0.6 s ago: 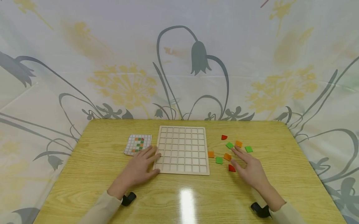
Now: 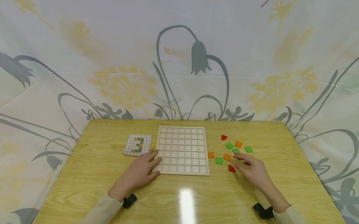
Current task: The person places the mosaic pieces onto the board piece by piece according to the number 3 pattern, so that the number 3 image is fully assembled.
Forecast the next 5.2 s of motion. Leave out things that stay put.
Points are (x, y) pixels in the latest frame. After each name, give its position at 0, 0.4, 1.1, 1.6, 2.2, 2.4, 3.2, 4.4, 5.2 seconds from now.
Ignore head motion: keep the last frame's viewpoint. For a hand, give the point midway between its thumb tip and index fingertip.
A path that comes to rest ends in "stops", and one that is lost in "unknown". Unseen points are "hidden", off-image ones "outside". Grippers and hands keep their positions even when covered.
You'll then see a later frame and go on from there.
red quarter-circle mosaic piece: (232, 168) (232, 168) (232, 168) (231, 169) (231, 170) (231, 169) (231, 170) (207, 149) (193, 137)
right hand: (234, 160) (235, 166) (233, 169) (231, 168) (228, 169) (228, 169) (229, 169) (205, 149) (192, 138)

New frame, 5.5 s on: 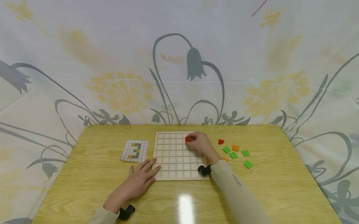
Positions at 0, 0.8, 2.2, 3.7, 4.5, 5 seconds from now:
right hand: (187, 141) (186, 140) (187, 141) (201, 138) (216, 154) (216, 163)

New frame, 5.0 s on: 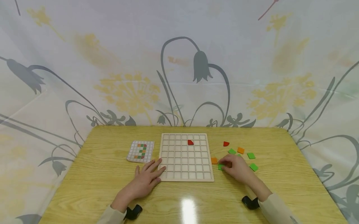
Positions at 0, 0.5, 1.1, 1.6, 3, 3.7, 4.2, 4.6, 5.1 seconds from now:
green square mosaic piece: (221, 167) (221, 167) (222, 166) (220, 161) (198, 144) (186, 141) stops
right hand: (221, 165) (220, 167) (220, 165) (219, 160) (198, 144) (186, 141) (184, 142) (184, 142) (186, 140)

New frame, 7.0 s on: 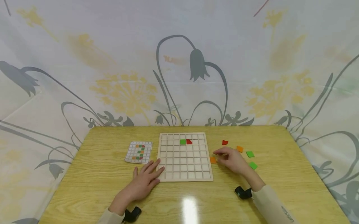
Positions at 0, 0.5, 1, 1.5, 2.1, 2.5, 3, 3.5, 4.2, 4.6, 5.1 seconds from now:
orange square mosaic piece: (213, 161) (213, 161) (213, 161) (214, 159) (209, 154) (198, 148) (186, 144) (179, 143) (177, 142) stops
right hand: (216, 156) (215, 159) (214, 160) (214, 158) (208, 152) (199, 147) (187, 144) (180, 142) stops

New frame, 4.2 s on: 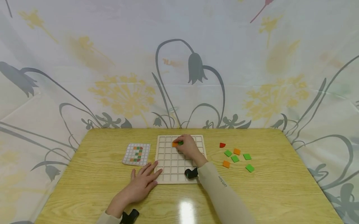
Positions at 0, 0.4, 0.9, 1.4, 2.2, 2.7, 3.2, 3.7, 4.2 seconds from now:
right hand: (176, 144) (175, 144) (176, 143) (179, 142) (190, 143) (205, 148) (222, 152) (239, 157) (247, 167)

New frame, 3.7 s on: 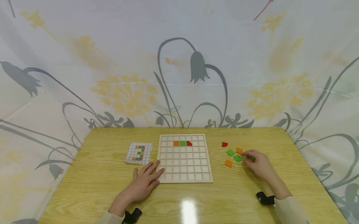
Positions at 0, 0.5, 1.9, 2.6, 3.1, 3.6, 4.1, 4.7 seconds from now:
green square mosaic piece: (252, 167) (252, 167) (254, 169) (251, 165) (235, 159) (217, 157) (202, 153) (192, 149)
right hand: (242, 157) (250, 166) (252, 168) (249, 165) (234, 158) (216, 157) (201, 152) (192, 150)

